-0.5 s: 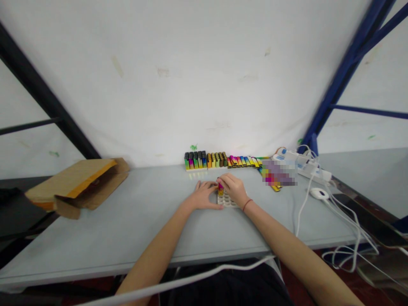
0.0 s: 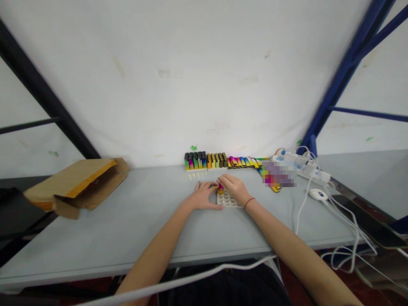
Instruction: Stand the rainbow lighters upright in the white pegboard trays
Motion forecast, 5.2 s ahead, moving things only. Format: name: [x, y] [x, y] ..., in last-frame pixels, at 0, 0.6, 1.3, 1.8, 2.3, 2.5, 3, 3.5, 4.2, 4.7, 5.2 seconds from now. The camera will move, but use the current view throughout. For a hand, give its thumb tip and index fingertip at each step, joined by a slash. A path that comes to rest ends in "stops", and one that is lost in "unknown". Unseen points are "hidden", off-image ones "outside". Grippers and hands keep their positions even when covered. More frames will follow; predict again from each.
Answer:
white pegboard tray: [229, 200] [223, 187] [223, 188] [223, 187] [223, 187] [223, 187] [223, 187] [223, 187] [218, 191] [218, 191] [224, 187]
magenta and yellow lighter: [221, 189] [210, 180] [210, 180] [210, 180] [210, 180] [210, 180] [210, 180] [210, 180] [210, 180] hidden hidden
magenta and yellow lighter: [268, 178] [255, 177] [241, 175] [240, 180] [243, 178] [243, 178] [240, 177] [238, 175] [216, 183] [211, 183] [211, 183]
left hand: [223, 210]/[221, 189] [215, 198]/[210, 182] stops
right hand: [218, 182]/[218, 186] [261, 176]/[263, 174] [239, 177]/[235, 174] [239, 165]/[239, 179] [244, 167]/[242, 178] [245, 168]/[243, 179] unknown

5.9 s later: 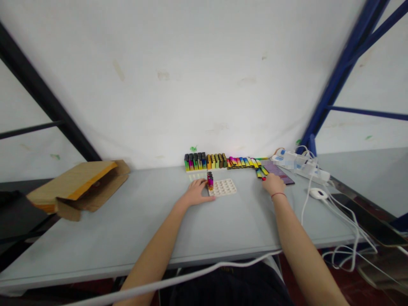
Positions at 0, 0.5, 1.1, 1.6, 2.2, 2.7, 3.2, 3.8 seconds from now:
red and yellow lighter: [265, 179] [252, 168] [241, 179] [242, 178] [247, 178] [247, 177] [240, 174] [218, 183]
right hand: [267, 182]/[268, 180] [248, 167]/[248, 163] [241, 170]/[243, 183] [243, 168]/[239, 179] [249, 168]/[247, 178] [250, 168]/[247, 178] [236, 171]/[234, 171] [217, 186]/[218, 179]

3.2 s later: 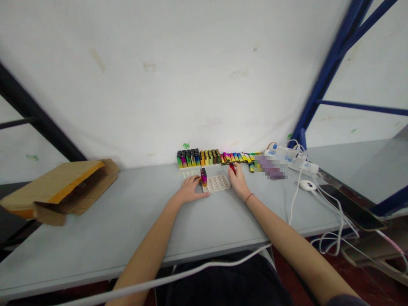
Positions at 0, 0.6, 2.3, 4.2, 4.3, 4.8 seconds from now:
red and yellow lighter: [233, 170] [212, 180] [205, 184] stops
blue and green lighter: [252, 168] [252, 168] [236, 168] [232, 168] [227, 171] [208, 184]
right hand: [229, 167]/[228, 167] [211, 182]/[212, 175] [230, 164]/[229, 172] [228, 166]/[226, 168] [222, 170]/[222, 169] [206, 187]/[204, 181]

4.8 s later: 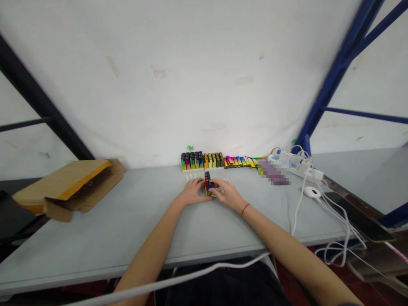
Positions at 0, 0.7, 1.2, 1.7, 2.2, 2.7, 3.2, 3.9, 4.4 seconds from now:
green and yellow lighter: [260, 171] [255, 172] [252, 173] [241, 172] [240, 173] [245, 175] [244, 176] [244, 176] [239, 172]
right hand: [210, 190]/[207, 184] [254, 174]/[256, 172] [253, 177]/[255, 175] [242, 174]/[241, 173] [240, 163]/[239, 171] [246, 169]/[245, 178] [244, 170]/[243, 178] [244, 170]/[243, 179] [232, 171]/[233, 170]

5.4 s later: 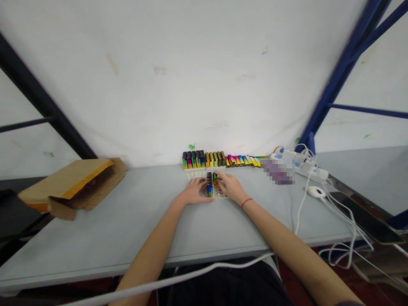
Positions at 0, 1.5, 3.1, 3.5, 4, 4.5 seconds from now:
orange and yellow lighter: hidden [257, 169] [246, 172] [244, 173] [243, 172] [241, 169]
right hand: [219, 182]/[214, 173] [260, 173]/[261, 171] [248, 164]/[246, 172] [245, 165]/[244, 175] [245, 163]/[242, 174] [242, 164]/[239, 173]

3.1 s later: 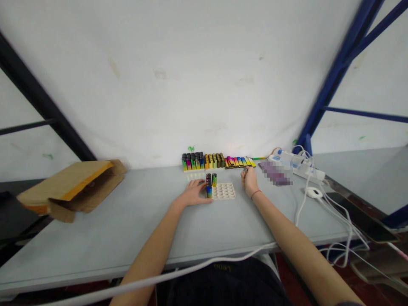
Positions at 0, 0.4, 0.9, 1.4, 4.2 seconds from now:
orange and yellow lighter: [245, 173] [243, 174] [242, 174] [240, 171] [212, 181]
green and yellow lighter: [259, 158] [259, 158] [259, 158] [259, 158] [265, 140]
left hand: [212, 202]/[208, 185] [212, 202]/[209, 185] [212, 202]/[209, 185] [212, 202]/[208, 186] [244, 249]/[246, 249]
right hand: [246, 166]/[245, 174] [244, 167]/[243, 176] [244, 164]/[241, 176] [241, 165]/[238, 175] [267, 140]/[260, 134]

